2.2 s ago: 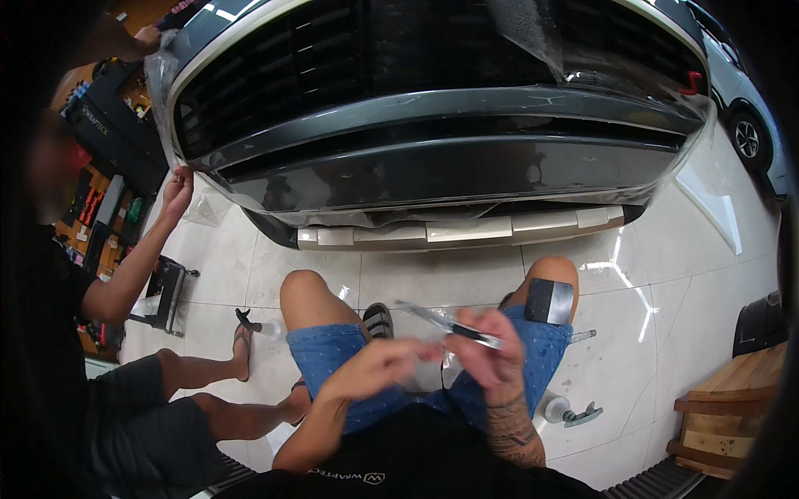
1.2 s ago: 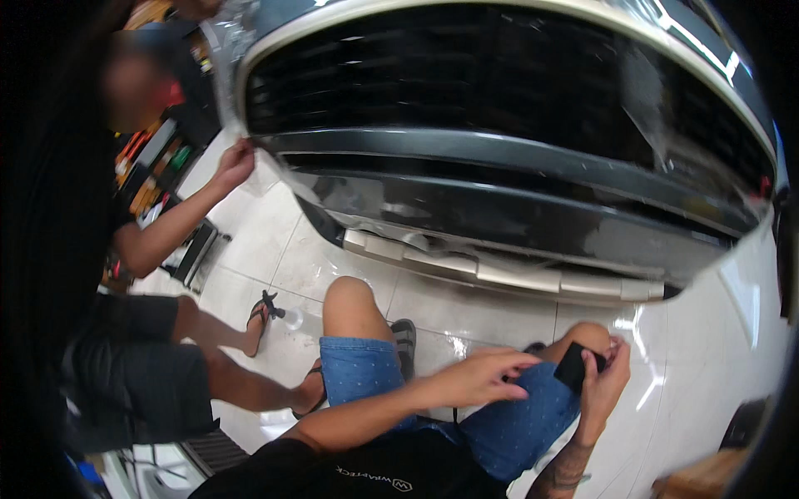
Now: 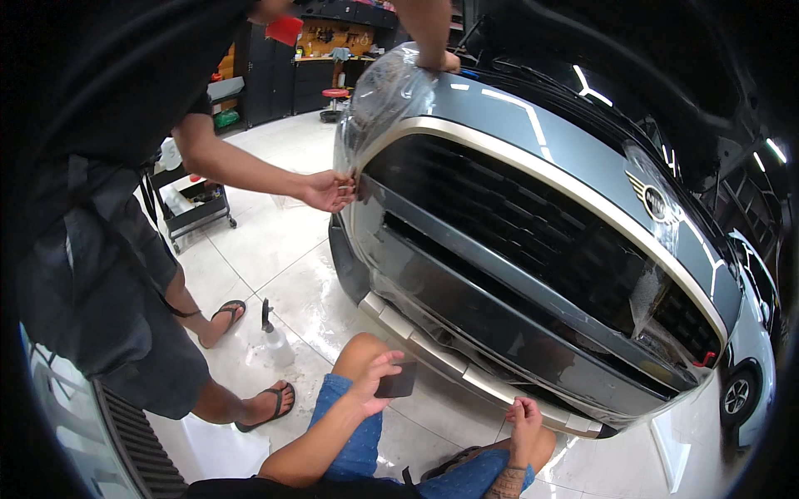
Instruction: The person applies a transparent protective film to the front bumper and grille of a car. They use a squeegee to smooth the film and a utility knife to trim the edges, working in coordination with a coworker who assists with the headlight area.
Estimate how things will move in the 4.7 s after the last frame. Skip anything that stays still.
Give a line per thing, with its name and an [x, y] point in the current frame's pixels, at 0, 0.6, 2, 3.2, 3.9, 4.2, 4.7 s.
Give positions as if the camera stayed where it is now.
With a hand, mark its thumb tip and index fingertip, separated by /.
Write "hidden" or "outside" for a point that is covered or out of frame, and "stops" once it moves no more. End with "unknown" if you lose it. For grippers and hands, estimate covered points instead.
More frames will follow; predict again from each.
black squeegee card: [396, 379] [365, 378] [277, 177] hidden hidden hidden hidden
translucent spray bottle with grey trigger: outside outside outside outside outside outside [672, 342]
transparent protective film sheet: [385, 100] [385, 100] [385, 100] [385, 100] [385, 100] [385, 100] [399, 109]
left hand: [403, 364]/[406, 350] [361, 361]/[365, 357] [279, 148]/[279, 165] [441, 422]/[432, 436] [284, 440]/[270, 444] [327, 291]/[320, 288] [405, 102]/[398, 88]
right hand: [520, 400]/[517, 398] [429, 334]/[424, 330] [517, 55]/[515, 60] [367, 419]/[400, 349] outside outside [651, 416]/[662, 382]

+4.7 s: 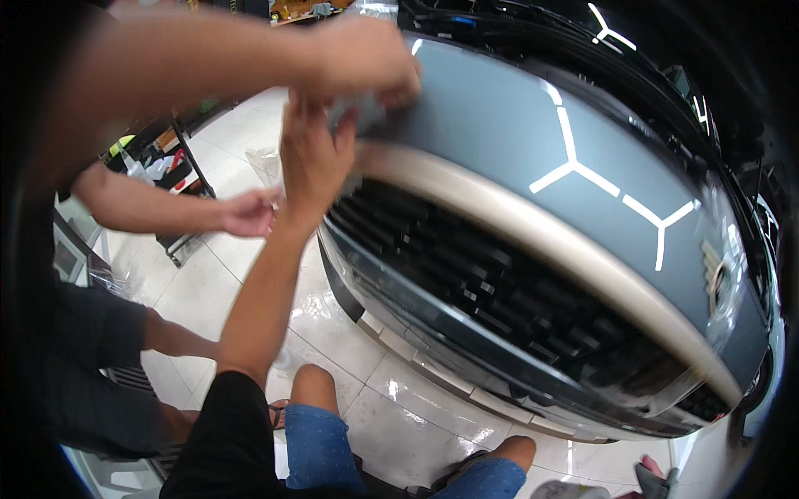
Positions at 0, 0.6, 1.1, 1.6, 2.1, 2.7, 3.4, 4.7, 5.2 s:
translucent spray bottle with grey trigger: [652, 482] [389, 210] [373, 36] [280, 224] [248, 175] [268, 158] [251, 158] hidden [338, 365]
transparent protective film sheet: [356, 106] [308, 19] [299, 35] [256, 13] [245, 25] [241, 21] [225, 9] [321, 103] [337, 70]
left hand: [350, 112]/[335, 93] [320, 98]/[323, 95] [295, 107]/[298, 107] [185, 35]/[191, 32] [185, 11]/[188, 11] outside outside [392, 186]/[364, 134] [308, 210]/[313, 198]
right hand: outside/[647, 469] [499, 33]/[475, 34] outside [287, 118]/[310, 90] [250, 94]/[275, 71] [270, 62]/[292, 57] [263, 71]/[285, 62] [337, 398]/[340, 390] [314, 177]/[302, 146]

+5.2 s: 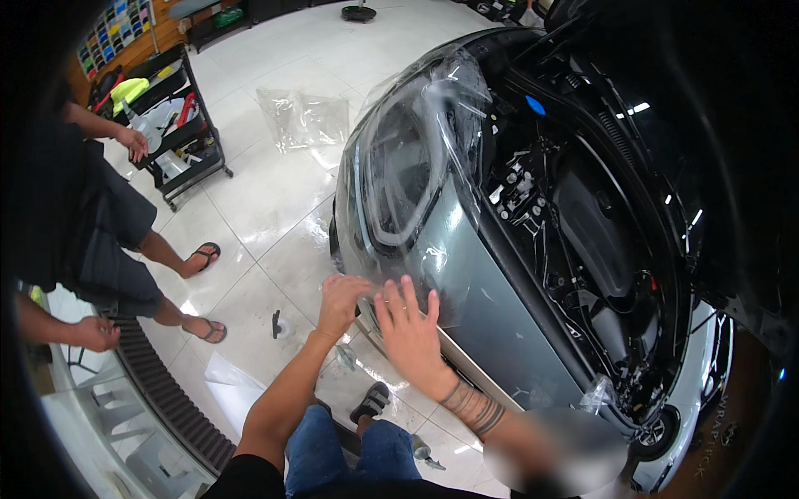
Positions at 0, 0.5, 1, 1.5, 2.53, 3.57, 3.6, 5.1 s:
transparent protective film sheet: [406, 181] [386, 162] [385, 174] [397, 186] [407, 192] [405, 184] [403, 182] [409, 177]
left hand: [357, 295]/[363, 290] [336, 280]/[325, 282] [343, 287]/[336, 290] [365, 294]/[358, 299] [372, 301]/[368, 306] [402, 308]/[375, 315] [404, 309]/[376, 315] [417, 320]/[395, 287]
right hand: [386, 327]/[380, 302] [361, 304]/[364, 300] [368, 314]/[372, 315] [389, 329]/[394, 330] [411, 338]/[417, 338] [425, 348]/[426, 337] [426, 349]/[425, 337] [482, 151]/[478, 158]

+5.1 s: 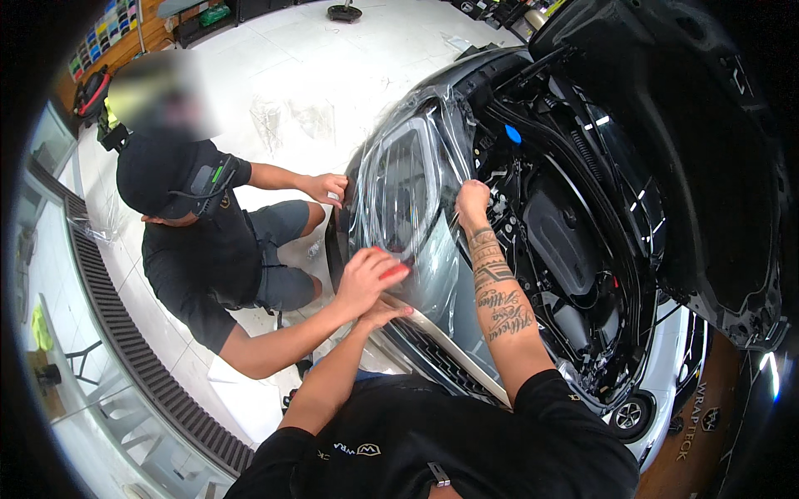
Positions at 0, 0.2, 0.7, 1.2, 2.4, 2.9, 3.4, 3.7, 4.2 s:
transparent protective film sheet: [409, 200] [411, 198] [415, 194] [415, 196] [409, 208] [410, 206] [405, 206] [404, 202] [389, 224]
left hand: [415, 317]/[395, 289] [411, 311]/[395, 285] [403, 299]/[402, 263] [406, 312]/[399, 282] [406, 313]/[385, 301] [376, 294]/[379, 287] [381, 301]/[377, 284] [363, 293]/[364, 284] [330, 294]/[333, 289]
right hand: [471, 180]/[468, 186] [465, 180]/[469, 185] [474, 186]/[477, 190] [438, 315]/[425, 292] [415, 310]/[416, 309] [420, 308]/[420, 306] [416, 308]/[416, 306] [409, 306]/[411, 307] [404, 307]/[402, 306]

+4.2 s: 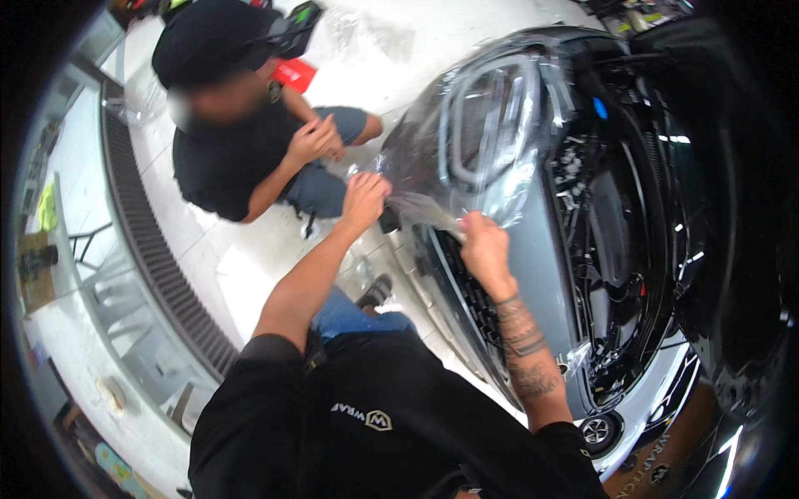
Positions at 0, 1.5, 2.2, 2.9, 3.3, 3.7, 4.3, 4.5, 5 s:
transparent protective film sheet: [474, 140] [484, 119] [486, 118] stops
left hand: [385, 196]/[391, 192] [399, 194]/[392, 186] [394, 188]/[391, 187] [393, 186]/[389, 185] [397, 186]/[392, 186] [401, 184]/[394, 185] [412, 188]/[401, 189] stops
right hand: [469, 225]/[468, 224] [454, 235]/[459, 232] [439, 228]/[446, 236] [430, 232]/[443, 229] [436, 230]/[447, 228] [448, 217]/[449, 219] [445, 217]/[450, 217] [446, 223]/[451, 221] [444, 213]/[446, 212]

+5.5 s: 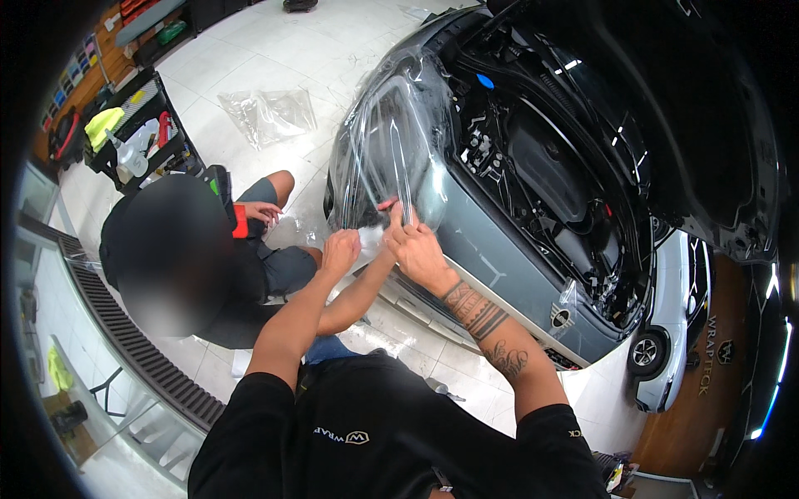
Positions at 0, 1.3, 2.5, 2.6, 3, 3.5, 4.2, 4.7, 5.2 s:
transparent protective film sheet: [390, 147] [383, 165] [389, 182] [390, 184] [392, 187] [398, 189] [403, 193] [402, 188] [398, 172]
left hand: [356, 242]/[353, 245] [349, 252]/[341, 256] [363, 259]/[357, 264] [365, 259]/[358, 265] [379, 257]/[364, 267] [392, 260]/[375, 267] [405, 264]/[382, 267] [394, 264]/[384, 268] [392, 276]/[387, 274]
right hand: [395, 251]/[396, 246] [391, 269]/[395, 270] [409, 280]/[412, 281] [411, 280]/[414, 281] [417, 281]/[421, 281] [428, 279]/[431, 279] [440, 278]/[442, 279] [444, 287]/[447, 284] [445, 292]/[446, 290]

